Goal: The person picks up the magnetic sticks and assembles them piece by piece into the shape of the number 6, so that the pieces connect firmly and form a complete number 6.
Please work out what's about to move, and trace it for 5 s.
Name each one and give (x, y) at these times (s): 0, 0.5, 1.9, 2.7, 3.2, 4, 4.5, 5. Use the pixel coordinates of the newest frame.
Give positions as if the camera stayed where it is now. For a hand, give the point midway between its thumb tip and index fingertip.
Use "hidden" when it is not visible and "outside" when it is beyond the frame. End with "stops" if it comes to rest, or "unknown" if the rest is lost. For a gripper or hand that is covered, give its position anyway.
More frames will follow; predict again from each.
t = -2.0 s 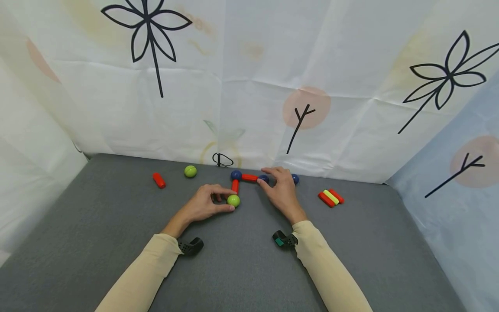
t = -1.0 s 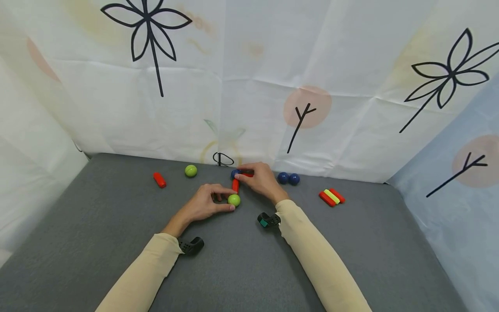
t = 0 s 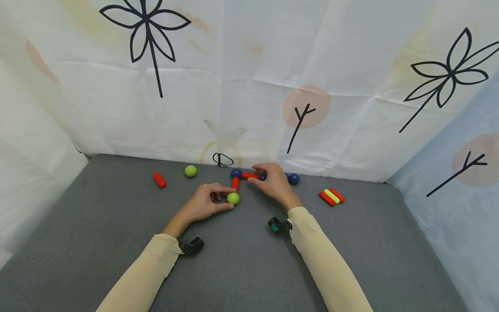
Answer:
left hand: (233, 200) (233, 198) (232, 196) (232, 196) (232, 196) (218, 183) (167, 165) (158, 174)
right hand: (248, 174) (259, 175) stops

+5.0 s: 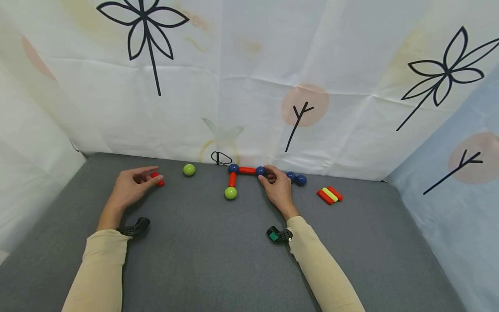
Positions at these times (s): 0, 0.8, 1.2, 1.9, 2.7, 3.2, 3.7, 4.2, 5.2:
red magnetic stick: (157, 179) (157, 177) (157, 177) (158, 173) (193, 186) (225, 206) stops
left hand: (156, 172) (160, 176) (161, 175) (159, 171) (191, 185) (224, 204) (229, 206) (229, 205) (199, 176)

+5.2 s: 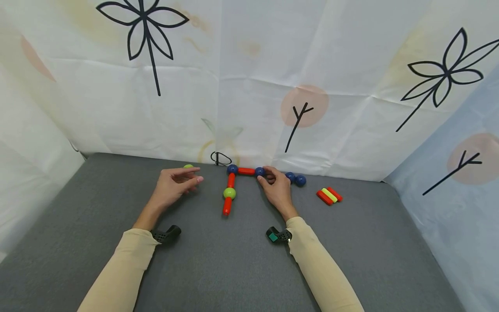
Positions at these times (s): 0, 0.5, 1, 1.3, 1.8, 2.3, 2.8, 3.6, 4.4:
green magnetic ball: (188, 167) (188, 167) (189, 170) (192, 175) (199, 179) (208, 189) (218, 218) (223, 220) (226, 224)
left hand: (199, 176) (186, 167) (189, 170) (191, 173) (198, 178) (207, 191) (216, 220) (222, 223) (228, 227)

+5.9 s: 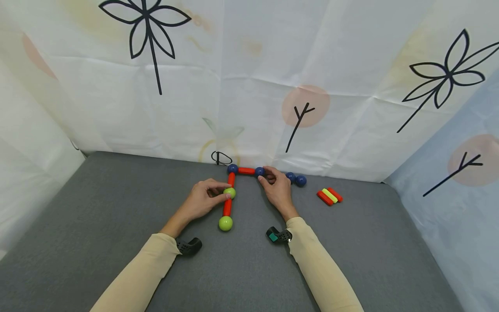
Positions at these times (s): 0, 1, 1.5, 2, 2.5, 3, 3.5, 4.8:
right hand: (259, 172) (260, 172) (261, 172) (261, 171) (261, 171) (261, 171) (265, 167) (339, 190)

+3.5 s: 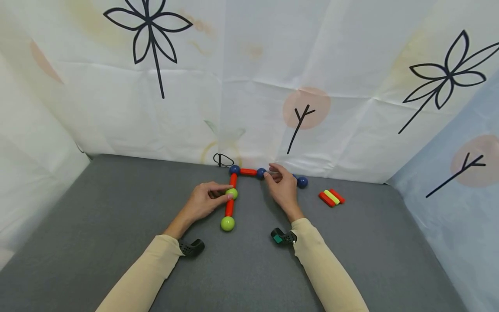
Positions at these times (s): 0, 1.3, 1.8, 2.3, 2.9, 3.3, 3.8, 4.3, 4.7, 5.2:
red magnetic stick: (338, 196) (338, 196) (336, 194) (338, 194) (341, 193) (340, 190) (313, 188) (279, 190) (260, 190) (251, 195)
right hand: (266, 169) (341, 191) (341, 193) (343, 194) (343, 194) (341, 191) (314, 190) (278, 192) (259, 192) (250, 195)

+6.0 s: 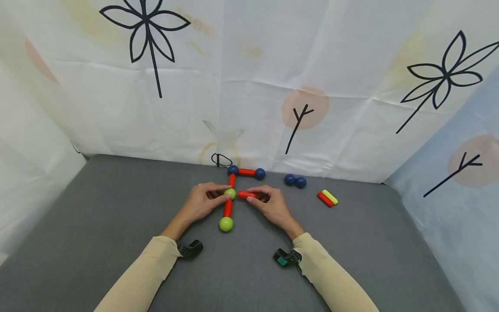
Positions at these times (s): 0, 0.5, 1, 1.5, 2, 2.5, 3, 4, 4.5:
right hand: (246, 196) (244, 196) (245, 196) (245, 196) (253, 189) (286, 171) (304, 172) (301, 181) (302, 175)

